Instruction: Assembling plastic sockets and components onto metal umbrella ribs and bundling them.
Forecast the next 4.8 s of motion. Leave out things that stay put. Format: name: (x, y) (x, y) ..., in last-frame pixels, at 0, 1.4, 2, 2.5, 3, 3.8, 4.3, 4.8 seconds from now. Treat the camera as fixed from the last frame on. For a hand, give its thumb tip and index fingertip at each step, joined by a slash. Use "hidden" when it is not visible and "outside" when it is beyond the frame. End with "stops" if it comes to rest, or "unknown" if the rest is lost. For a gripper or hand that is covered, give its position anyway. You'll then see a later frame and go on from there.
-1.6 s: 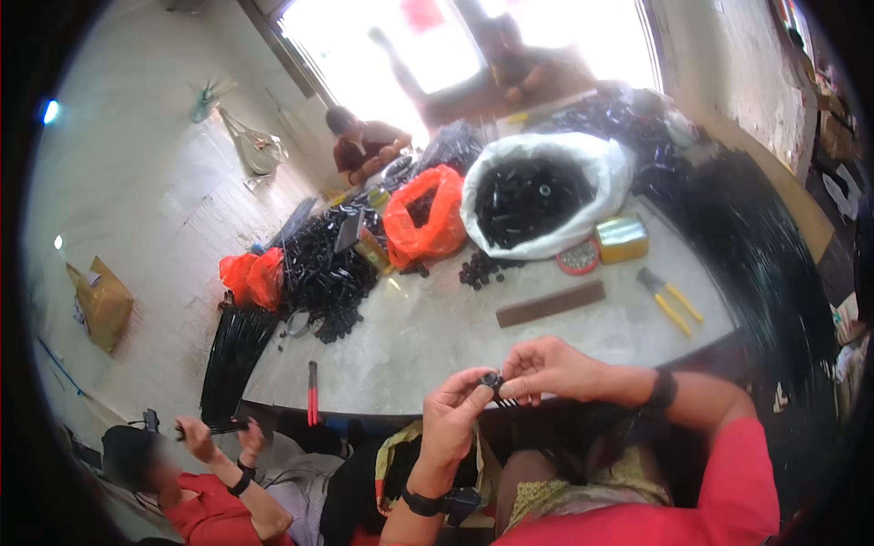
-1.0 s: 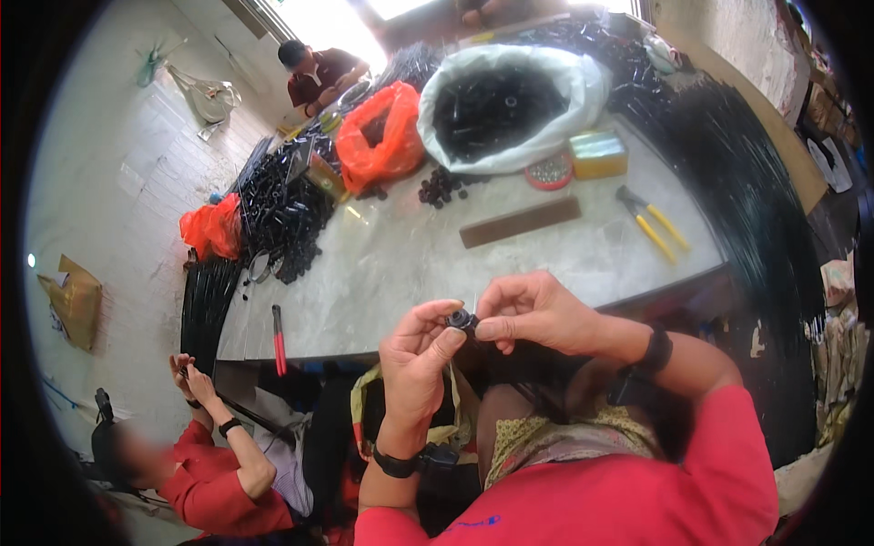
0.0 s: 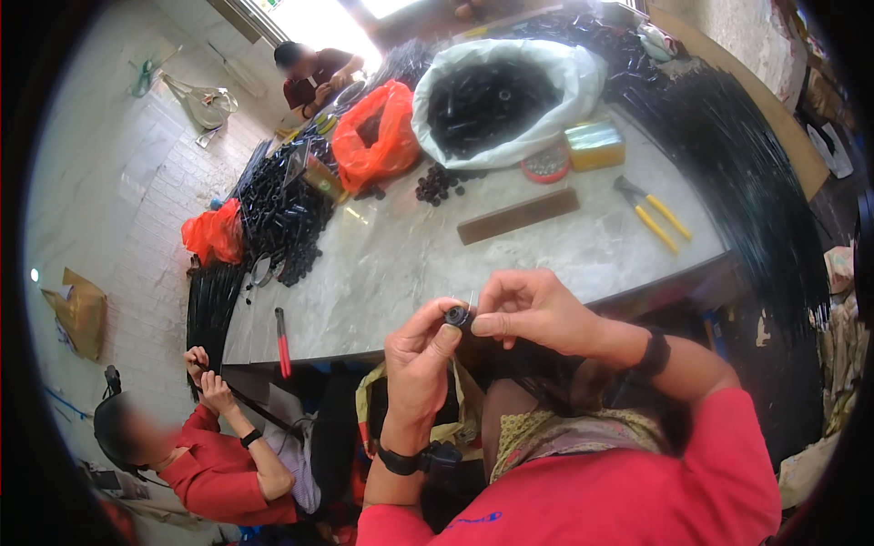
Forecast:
black umbrella rib assembly: (492, 349) (499, 361) (497, 366) (498, 368) (507, 361) (539, 342) (565, 353) (577, 347)
left hand: (459, 328)/(460, 304) (460, 339)/(459, 312) (458, 345)/(459, 323) (451, 349)/(446, 321) (465, 345)/(459, 321) (543, 316)/(523, 261) (580, 310)/(554, 253) (585, 307)/(579, 288)
right hand: (479, 325)/(485, 319) (496, 344)/(493, 330) (478, 348)/(477, 332) (474, 338)/(469, 335) (481, 334)/(477, 324) (558, 304)/(547, 280) (589, 304)/(582, 273) (604, 296)/(598, 268)

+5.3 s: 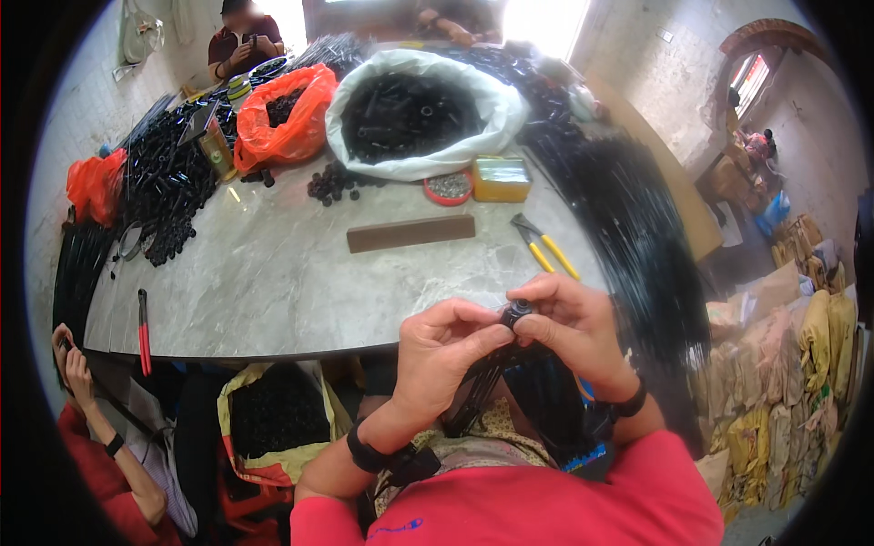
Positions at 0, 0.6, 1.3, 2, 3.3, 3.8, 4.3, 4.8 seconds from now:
black umbrella rib assembly: (485, 371) (487, 375) (459, 376) (430, 375) (448, 382) (446, 375) (431, 379) (432, 388)
yellow-handled pliers: (541, 244) (541, 244) (541, 244) (541, 244) (541, 244) (541, 244) (539, 244) (560, 291)
left hand: (502, 330)/(499, 319) (504, 334)/(497, 318) (454, 326)/(454, 302) (429, 340)/(411, 311) (442, 363)/(434, 333) (434, 360)/(415, 332) (434, 367)/(417, 333) (428, 371)/(411, 336)
right hand: (522, 324)/(512, 293) (522, 335)/(510, 307) (473, 348)/(464, 327) (422, 406)/(417, 362) (459, 375)/(456, 327) (457, 359)/(462, 331) (534, 260)/(559, 247) (573, 301)/(544, 305)

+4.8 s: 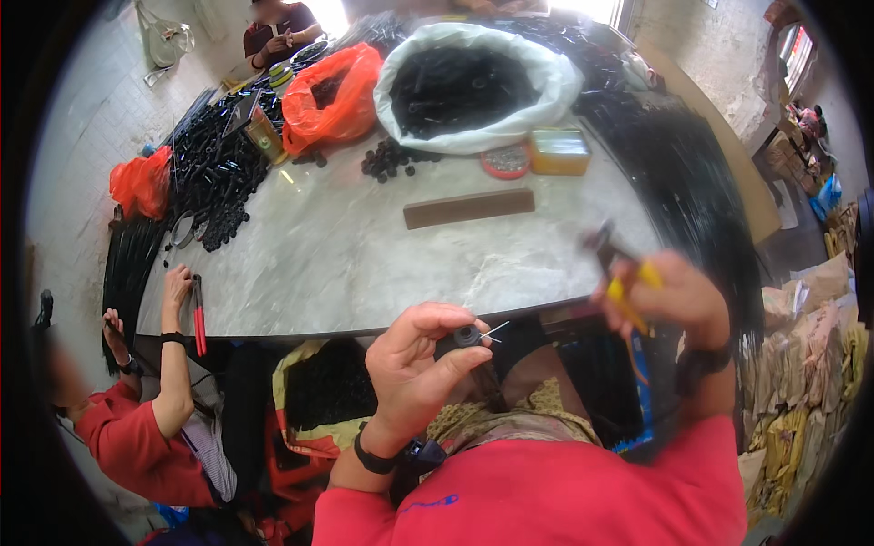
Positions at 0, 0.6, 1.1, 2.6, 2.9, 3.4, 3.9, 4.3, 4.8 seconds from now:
yellow-handled pliers: (621, 273) (555, 351) (551, 344) (532, 325) (555, 341) (554, 329) (560, 336) (571, 353) (558, 327)
left hand: (484, 353)/(468, 318) (490, 367)/(471, 333) (487, 362)/(471, 329) (465, 335)/(445, 308) (485, 343)/(469, 311) (483, 340)/(468, 310) (495, 343)/(476, 311) (502, 348)/(486, 318) unknown
right hand: (634, 285)/(605, 287) (577, 381)/(558, 357) (573, 374)/(554, 349) (569, 331)/(545, 275) (565, 395)/(576, 353) (583, 343)/(572, 292) (569, 355)/(570, 307) (579, 403)/(590, 364) (595, 331)/(583, 291)

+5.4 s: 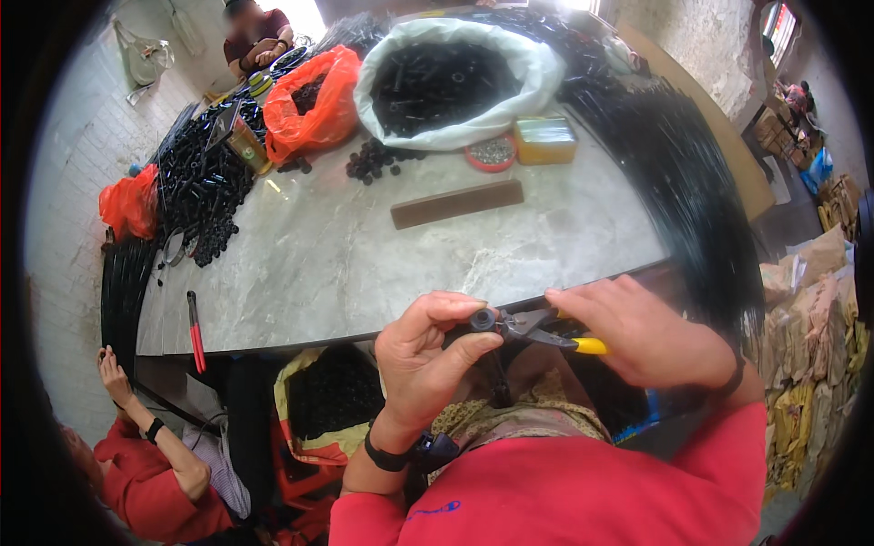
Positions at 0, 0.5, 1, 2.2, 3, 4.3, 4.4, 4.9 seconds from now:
black umbrella rib assembly: (494, 369) (489, 370) (481, 359) (440, 341) (453, 361) (485, 379) (483, 377) (470, 386)
yellow-handled pliers: (557, 330) (554, 336) (547, 319) (582, 221) stops
left hand: (492, 340)/(476, 309) (490, 339)/(473, 311) (465, 334)/(450, 307) (431, 333)/(415, 302) (443, 348)/(431, 317) (466, 363)/(444, 328) (463, 361)/(442, 327) (451, 363)/(434, 332)
right hand: (596, 346)/(556, 294) (571, 370)/(565, 325) (556, 352)/(550, 334) (514, 155)/(514, 155) (504, 132)/(512, 132) (551, 230)/(538, 226) (549, 239)/(537, 234) (490, 328)/(485, 326)

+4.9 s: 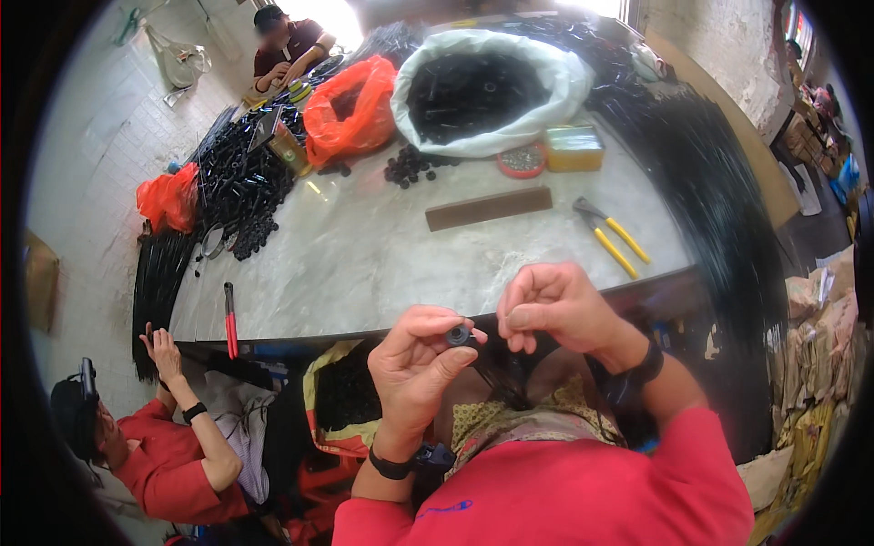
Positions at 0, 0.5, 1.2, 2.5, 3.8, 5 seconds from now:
yellow-handled pliers: (608, 233) (608, 233) (608, 233) (608, 233) (566, 339) (553, 338)
right hand: (512, 321)/(508, 319) (490, 323)/(482, 321) (484, 322)/(480, 322) (480, 331)/(461, 298) (575, 369)/(576, 353) (568, 370)/(547, 357)

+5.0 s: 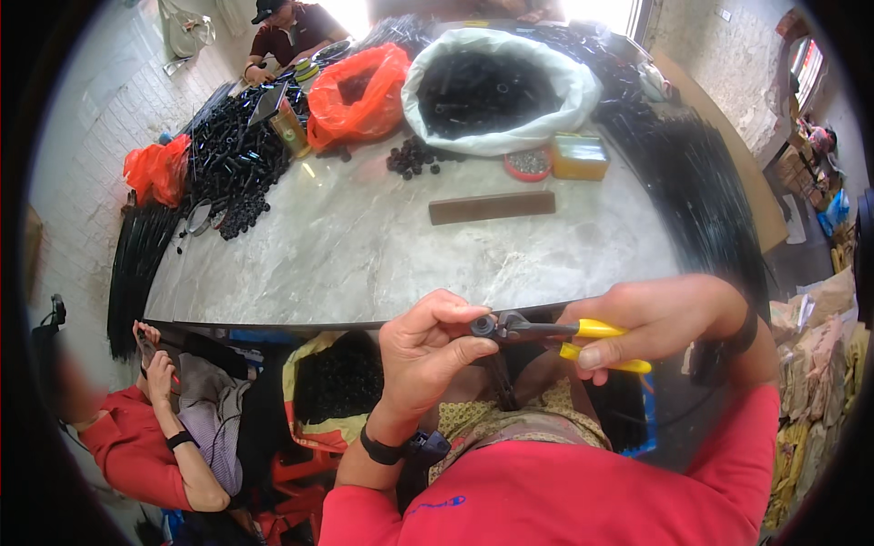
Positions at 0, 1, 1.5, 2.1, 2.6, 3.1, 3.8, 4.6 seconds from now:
black umbrella rib assembly: (497, 369) (498, 365) (506, 341) (430, 369) (429, 370) (484, 369) (715, 259) (631, 325)
yellow-handled pliers: (571, 339) (573, 322) (563, 317) (599, 228) (609, 236) stops
left hand: (495, 345)/(481, 313) (492, 342)/(477, 310) (481, 324)/(467, 286) (463, 385)/(460, 374) (387, 382)/(382, 347) (430, 402)/(420, 391) (501, 426)/(514, 411) (582, 334)/(585, 333)
right hand: (584, 370)/(558, 357) (581, 353)/(590, 340) (559, 346)/(555, 342) (596, 235)/(607, 215) (565, 360)/(560, 362) (591, 332)/(586, 341) (808, 181)/(798, 197) (690, 221)/(695, 228)

